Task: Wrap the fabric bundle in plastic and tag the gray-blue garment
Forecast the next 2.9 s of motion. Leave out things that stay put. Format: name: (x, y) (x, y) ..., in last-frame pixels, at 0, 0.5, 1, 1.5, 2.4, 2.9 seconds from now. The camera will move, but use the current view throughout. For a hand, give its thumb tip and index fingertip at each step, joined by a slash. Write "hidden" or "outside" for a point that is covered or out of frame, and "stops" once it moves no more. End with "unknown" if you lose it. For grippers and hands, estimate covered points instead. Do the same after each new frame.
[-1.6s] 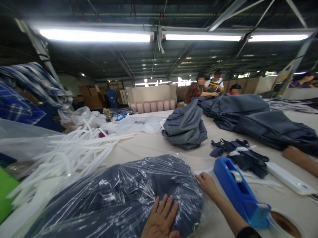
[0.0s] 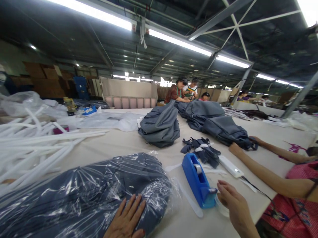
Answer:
dark fabric bundle in clear plastic: (94, 197) (101, 193) (89, 205) (55, 235) outside (67, 227)
strip of clear tape: hidden (214, 204) (217, 211) (188, 199) (146, 181) (150, 181)
left hand: (144, 229)/(146, 203) (141, 227)/(146, 204) (143, 227)/(146, 203) (145, 233)/(147, 203) outside/(147, 203) (147, 233)/(146, 202)
right hand: (217, 186)/(215, 191) (213, 205)/(212, 208) (216, 220)/(215, 217) (194, 212)/(193, 215) (152, 185)/(151, 186) (153, 188)/(152, 181)

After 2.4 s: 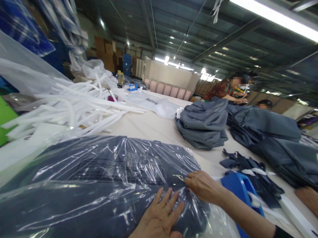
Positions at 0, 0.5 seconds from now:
dark fabric bundle in clear plastic: (107, 188) (114, 184)

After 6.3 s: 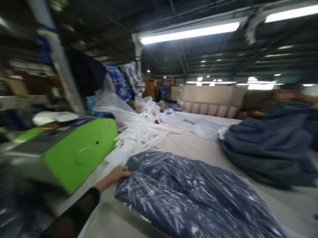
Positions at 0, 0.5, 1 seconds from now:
dark fabric bundle in clear plastic: hidden (170, 177) (155, 176)

